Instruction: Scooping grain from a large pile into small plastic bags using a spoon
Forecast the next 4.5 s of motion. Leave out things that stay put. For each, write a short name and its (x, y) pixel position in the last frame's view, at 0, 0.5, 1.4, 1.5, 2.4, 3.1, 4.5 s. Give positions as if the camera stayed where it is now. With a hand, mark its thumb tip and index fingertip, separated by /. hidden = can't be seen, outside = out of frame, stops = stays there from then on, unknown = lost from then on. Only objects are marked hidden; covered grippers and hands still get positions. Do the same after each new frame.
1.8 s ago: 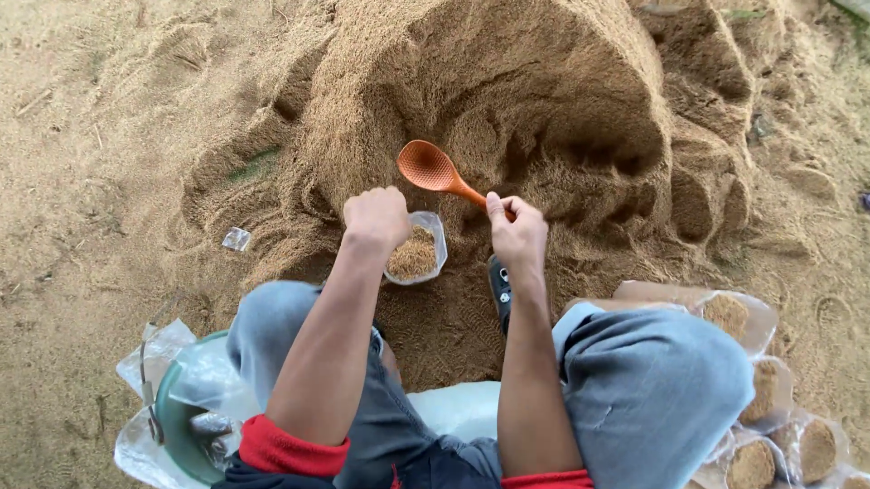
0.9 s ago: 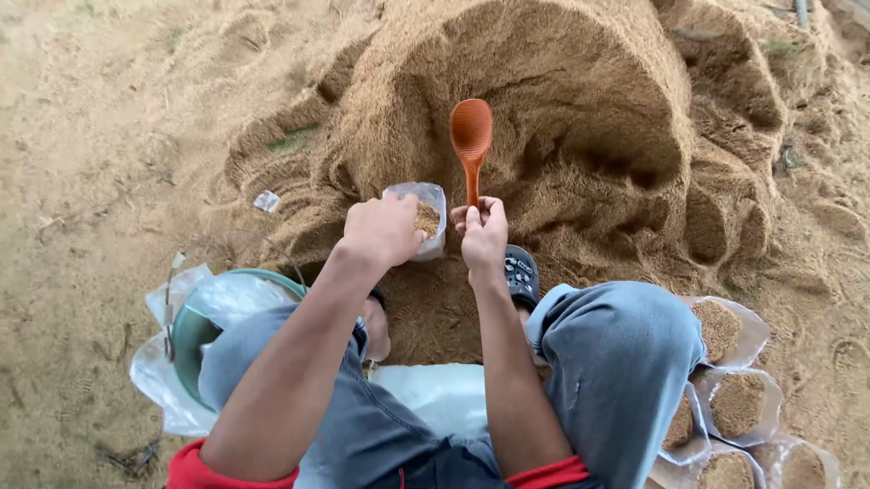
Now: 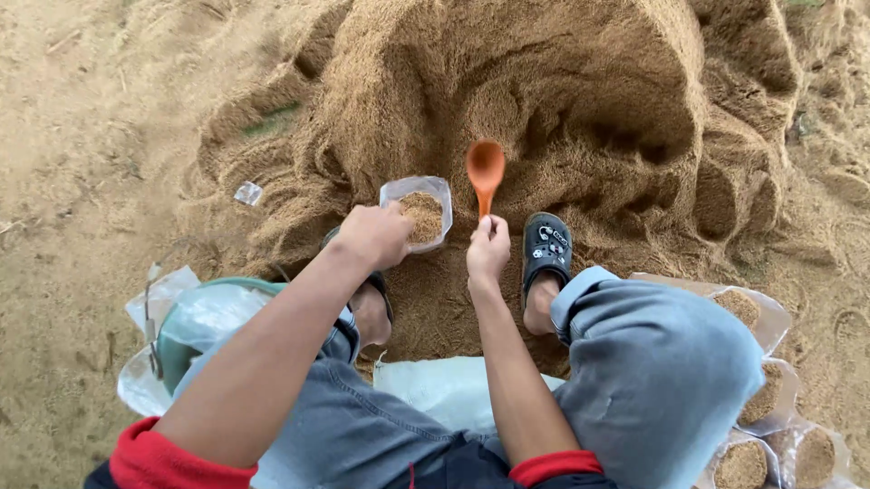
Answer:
orange plastic spoon: (485, 181) (492, 224) (455, 183) (465, 159) (466, 208) (445, 172) (478, 178)
left hand: (409, 249)/(403, 233) (405, 249)/(398, 237) (380, 236)/(387, 233) (380, 238)/(388, 236) (378, 241)/(381, 239) (381, 236)/(386, 236) (380, 232)/(384, 230)
right hand: (489, 218)/(481, 218) (490, 251)/(491, 243) (483, 202)/(485, 198) (495, 193)/(493, 182) (475, 230)/(475, 226) (481, 193)/(483, 186) (506, 193)/(499, 203)

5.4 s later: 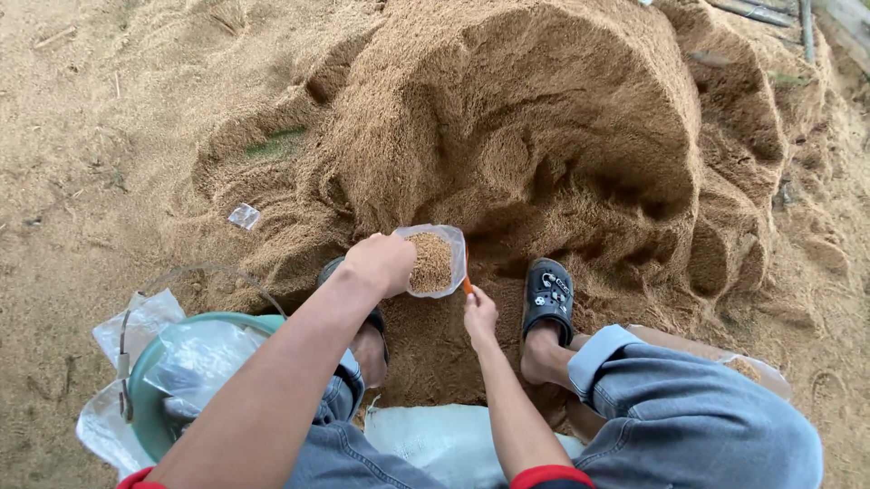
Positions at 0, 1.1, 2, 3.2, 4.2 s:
orange plastic spoon: (466, 283) (476, 214) (462, 217) (482, 237) (474, 234)
small open clear plastic bag of grain: (431, 261) (429, 266) (439, 277) (453, 301) (457, 298)
left hand: (403, 272)/(400, 269) (405, 276)/(400, 273) (399, 268)/(395, 278) (413, 299)/(408, 308) (429, 312)/(426, 290)
right hand: (470, 295)/(468, 287) (514, 241)/(511, 237) (478, 269)/(477, 278) (489, 283)/(488, 293) (486, 276)/(481, 282)

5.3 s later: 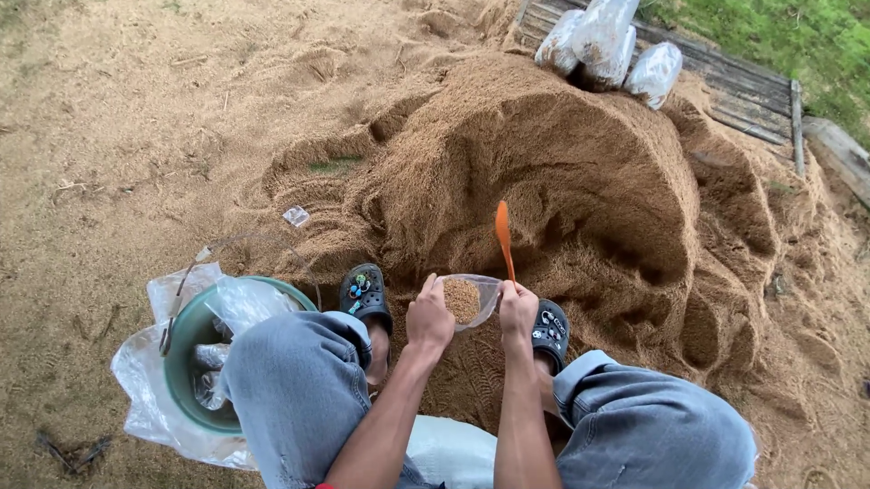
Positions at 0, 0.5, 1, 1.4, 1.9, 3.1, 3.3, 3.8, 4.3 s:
orange plastic spoon: (504, 239) (498, 249) (483, 247) (497, 238) (512, 238) (494, 263) (505, 251) (487, 263) (529, 269)
small open clear plastic bag of grain: (466, 300) (460, 298) (458, 295) (463, 294) (462, 286) (466, 278) (463, 276) (459, 284) (460, 284)
left hand: (435, 314)/(442, 284) (434, 314)/(435, 287) (435, 311)/(434, 283) (434, 304)/(436, 277) (439, 288)/(438, 266) (432, 283)/(445, 255) (431, 278)/(445, 248) (426, 279)/(443, 253) (433, 282)/(453, 268)
right hand: (501, 285)/(496, 299) (490, 284)/(490, 297) (487, 290)/(488, 296) (496, 279)/(495, 286) (523, 264)/(508, 275) (501, 285)/(502, 282) (520, 265)/(512, 273) (516, 284)/(518, 281) (531, 298)/(534, 291)

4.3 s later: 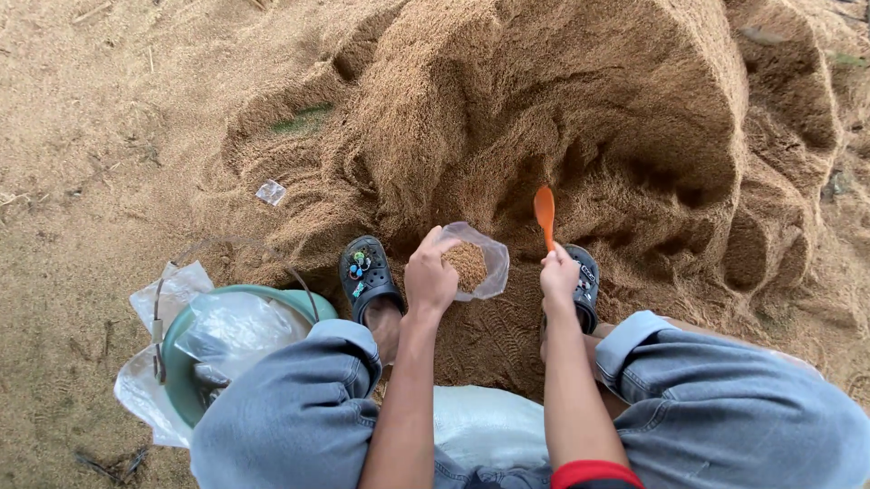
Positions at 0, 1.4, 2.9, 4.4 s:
orange plastic spoon: (545, 219) (503, 217) (492, 199) (500, 232)
small open clear plastic bag of grain: (470, 264) (472, 266) (476, 287) (479, 298)
left hand: (438, 267)/(459, 246) (433, 265)/(448, 225) (450, 284)/(440, 286) (464, 256)/(462, 242)
right hand: (552, 253)/(553, 243) (546, 247)/(544, 242) (497, 248)/(506, 244) (516, 250)/(510, 259)

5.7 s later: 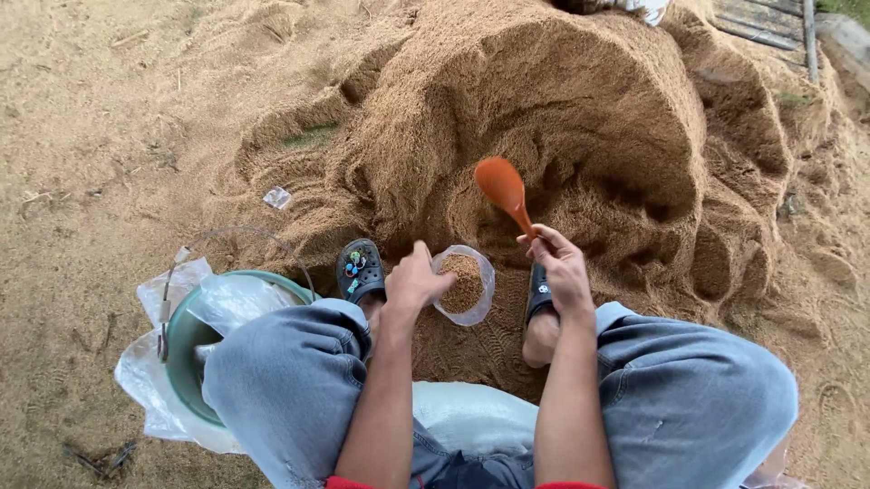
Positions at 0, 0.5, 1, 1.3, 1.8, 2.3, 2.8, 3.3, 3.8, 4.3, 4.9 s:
orange plastic spoon: (510, 197) (470, 219) (498, 200) (480, 198) (502, 221) (477, 263) (497, 213) (523, 182) (502, 243) (491, 235) (491, 179)
small open clear plastic bag of grain: (464, 285) (461, 273) (459, 256) (444, 250) (418, 235) (429, 231) (434, 229) stops
left hand: (450, 279)/(431, 266) (430, 281)/(427, 285) (420, 259)/(421, 269) (411, 248)/(413, 262) (388, 234)/(390, 241) (396, 230)/(401, 243) (402, 226)/(406, 241) (410, 223)/(415, 242) stops
right hand: (534, 240)/(529, 224) (487, 263)/(490, 267) (491, 246)/(493, 259) (482, 246)/(482, 257) (504, 253)/(493, 259) (476, 286)/(467, 288) (512, 232)/(503, 246) (527, 226)/(529, 214) (503, 275)/(505, 264) (500, 259)/(492, 263) (513, 215)/(510, 207)

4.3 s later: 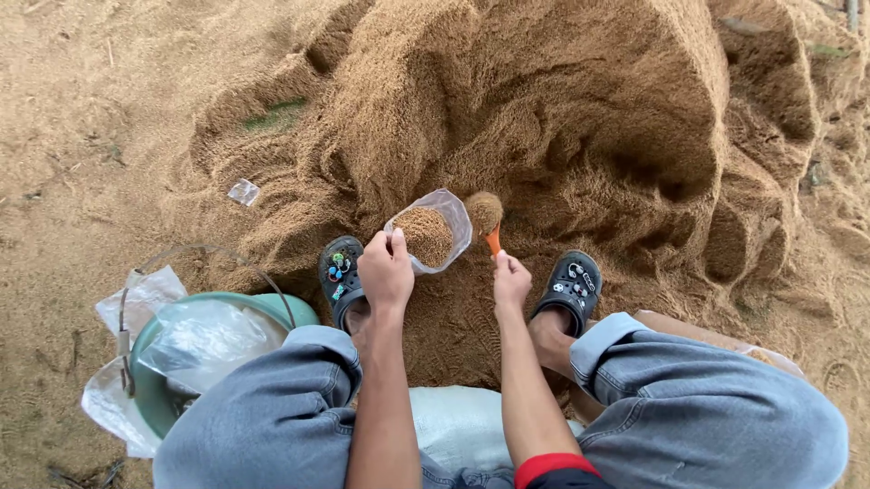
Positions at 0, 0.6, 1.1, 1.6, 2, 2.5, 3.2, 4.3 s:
orange plastic spoon: (491, 228) (492, 175) (477, 238) (481, 233) (497, 191) (551, 196) (488, 228) (502, 241)
right hand: (502, 255)/(492, 259) (519, 218)/(514, 207) (477, 274)/(478, 265) (493, 260)/(484, 267) (523, 217)/(516, 225) (549, 230)/(554, 222) (497, 255)/(489, 252) (505, 275)/(503, 270)

